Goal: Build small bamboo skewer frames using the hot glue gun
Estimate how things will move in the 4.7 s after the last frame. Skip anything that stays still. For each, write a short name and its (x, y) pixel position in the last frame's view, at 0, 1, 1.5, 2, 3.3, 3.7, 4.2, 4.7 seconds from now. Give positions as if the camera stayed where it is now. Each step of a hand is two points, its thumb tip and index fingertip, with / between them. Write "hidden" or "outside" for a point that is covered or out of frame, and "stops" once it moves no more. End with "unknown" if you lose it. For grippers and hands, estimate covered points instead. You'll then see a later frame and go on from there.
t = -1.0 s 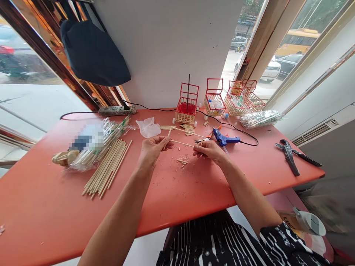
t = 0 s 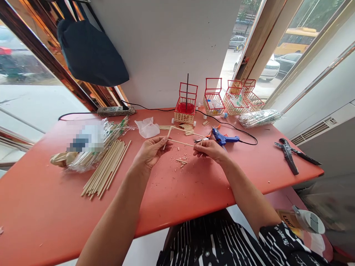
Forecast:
rectangular bamboo skewer frame: (185, 137) (185, 138) (182, 143) (181, 145) (184, 143) (187, 144) (192, 139) (193, 138)
left hand: (170, 137)/(169, 139) (172, 138)/(169, 138) (167, 135)/(165, 130) (166, 137)/(167, 134) (171, 137)/(169, 137) (172, 135)/(171, 134) (178, 141)/(175, 146) (177, 138)/(177, 141)
right hand: (192, 146)/(195, 151) (192, 146)/(195, 151) (190, 150)/(194, 155) (189, 151)/(194, 156) (201, 132)/(197, 143) (195, 138)/(195, 150) (200, 133)/(199, 147) (197, 136)/(200, 147)

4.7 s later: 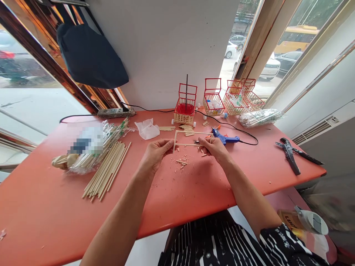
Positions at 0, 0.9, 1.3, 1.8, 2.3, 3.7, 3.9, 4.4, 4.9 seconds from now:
rectangular bamboo skewer frame: (192, 139) (192, 137) (192, 136) (192, 137) (191, 138) (200, 137) stops
left hand: (176, 140)/(177, 142) (176, 139)/(177, 140) (177, 141)/(176, 140) (176, 140)/(175, 142) (175, 139)/(175, 144) (186, 143)/(184, 145) (184, 141)/(188, 149) (190, 149)/(187, 152) (191, 149)/(188, 151)
right hand: (197, 137)/(200, 148) (196, 138)/(197, 148) (195, 138)/(198, 148) (194, 139)/(197, 149) (194, 139)/(196, 149) (191, 142)/(186, 147) (194, 139)/(189, 147) stops

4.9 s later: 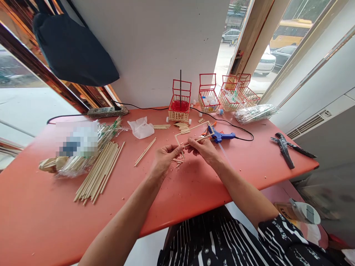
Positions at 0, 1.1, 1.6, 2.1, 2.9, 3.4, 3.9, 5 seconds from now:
rectangular bamboo skewer frame: (195, 134) (176, 122) (176, 122) (176, 120) (197, 134) (199, 132) (198, 132) (194, 135)
left hand: (186, 147)/(184, 149) (172, 137)/(171, 141) (170, 136)/(170, 141) (171, 135)/(171, 141) (186, 144)/(186, 152) (184, 143)/(187, 147) (185, 143)/(184, 146) (181, 144)/(180, 147)

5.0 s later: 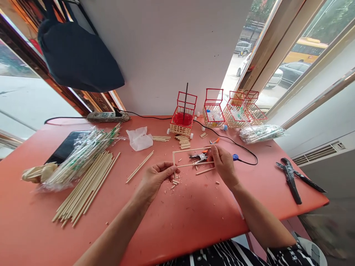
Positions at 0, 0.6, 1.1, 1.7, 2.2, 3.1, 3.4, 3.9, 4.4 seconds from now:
rectangular bamboo skewer frame: (194, 157) (193, 155) (171, 143) (167, 142) (169, 142) (177, 146) stops
short bamboo stick piece: hidden hidden (170, 181) (169, 175) (168, 169) (173, 147) stops
left hand: (178, 167)/(177, 168) (175, 163)/(178, 165) (153, 154)/(152, 153) (153, 152)/(151, 151) (156, 153)/(155, 153) (166, 157)/(166, 156) stops
right hand: (212, 145)/(204, 150) (211, 145)/(207, 154) (205, 149)/(200, 151) (176, 177)/(172, 176) (173, 170)/(174, 171) (176, 148)/(175, 148) stops

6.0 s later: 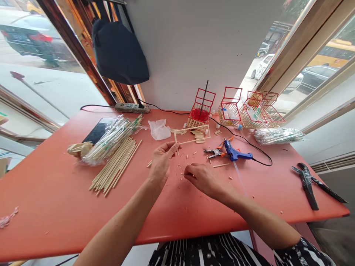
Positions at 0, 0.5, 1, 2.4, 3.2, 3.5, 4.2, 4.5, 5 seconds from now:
rectangular bamboo skewer frame: (192, 134) (201, 142) (207, 149) (219, 183) (216, 185) (216, 184) stops
left hand: (180, 144)/(179, 145) (188, 149)/(185, 149) (193, 153)/(190, 154) (204, 171)/(199, 175) (204, 167)/(203, 171) stops
right hand: (186, 176)/(186, 178) (214, 153)/(218, 161) (220, 147)/(217, 155) (209, 162)/(209, 168) (204, 161)/(209, 171) stops

